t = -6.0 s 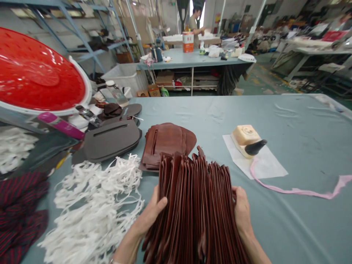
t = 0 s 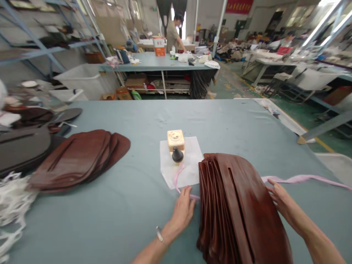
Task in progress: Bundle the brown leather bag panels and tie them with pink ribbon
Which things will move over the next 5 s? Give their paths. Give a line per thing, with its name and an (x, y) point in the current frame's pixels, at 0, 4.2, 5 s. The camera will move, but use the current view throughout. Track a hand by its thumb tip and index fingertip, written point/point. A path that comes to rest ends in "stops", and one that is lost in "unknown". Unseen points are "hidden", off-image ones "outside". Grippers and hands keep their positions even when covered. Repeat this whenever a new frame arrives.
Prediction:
smaller stack of brown leather panels: (80, 158) outside outside
pink ribbon: (265, 179) (189, 194) (189, 194)
left hand: (194, 200)/(194, 189) outside (9, 242)/(47, 223)
right hand: (273, 187)/(268, 180) (57, 251)/(82, 230) outside/(65, 232)

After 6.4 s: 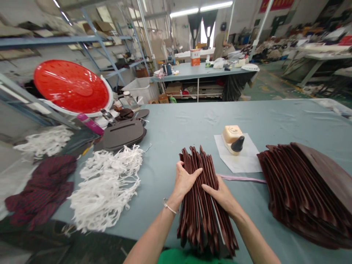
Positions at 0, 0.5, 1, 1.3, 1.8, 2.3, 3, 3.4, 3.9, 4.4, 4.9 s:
left hand: (200, 170)/(185, 164) (193, 165)/(188, 157) (198, 188)/(184, 173) (203, 190)/(181, 171) (203, 189)/(181, 171) (204, 188)/(180, 171) (205, 196)/(182, 173) stops
right hand: (205, 186)/(208, 174) (208, 183)/(209, 175) (219, 183)/(209, 182) (215, 188)/(208, 183) (212, 186)/(207, 181) (211, 185)/(206, 181) (212, 182)/(207, 178) (214, 180)/(210, 175) (214, 181)/(211, 177) (217, 183)/(218, 174) (216, 181)/(218, 175)

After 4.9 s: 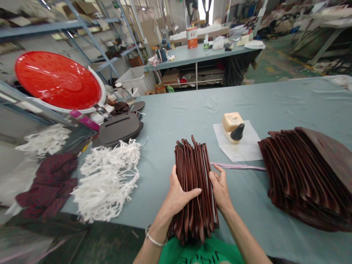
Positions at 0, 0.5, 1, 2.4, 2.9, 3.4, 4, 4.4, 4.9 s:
right hand: (212, 172)/(214, 166) (213, 171)/(212, 167) (211, 172)/(210, 169) (207, 178)/(207, 169) (200, 181)/(203, 175) (198, 182)/(200, 177) (195, 182)/(198, 178) (194, 179)/(197, 178) (198, 180)/(196, 173)

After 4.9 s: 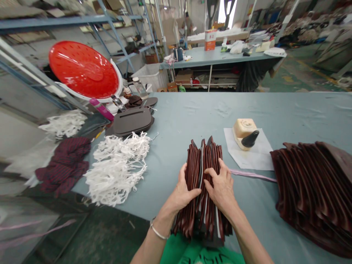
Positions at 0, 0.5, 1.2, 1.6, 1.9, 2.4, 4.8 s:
smaller stack of brown leather panels: (205, 189) (204, 190) (203, 190) (203, 190) (203, 191) (203, 191) (219, 196)
left hand: (202, 189)/(188, 163) (203, 192)/(187, 164) (197, 186)/(188, 167) (196, 187)/(188, 167) (198, 192)/(188, 168) (193, 185)/(189, 169) (188, 179)/(196, 183)
right hand: (209, 180)/(207, 173) (206, 179)/(206, 177) (205, 178)/(204, 176) (203, 179)/(204, 173) (198, 178)/(201, 176) (200, 178)/(201, 176) (203, 186)/(203, 179)

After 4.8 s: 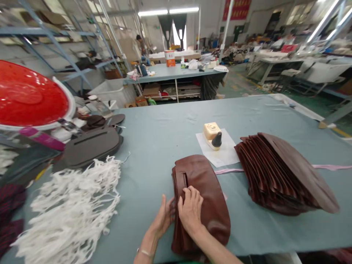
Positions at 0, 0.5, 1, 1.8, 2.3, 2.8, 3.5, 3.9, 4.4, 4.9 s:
smaller stack of brown leather panels: (200, 202) (200, 204) (194, 209) (180, 191) (183, 181) (243, 161) (327, 169) (320, 165) (337, 164) outside
left hand: (168, 194)/(179, 195) (190, 197)/(176, 192) (188, 210)/(177, 184) (173, 201)/(181, 174) unknown

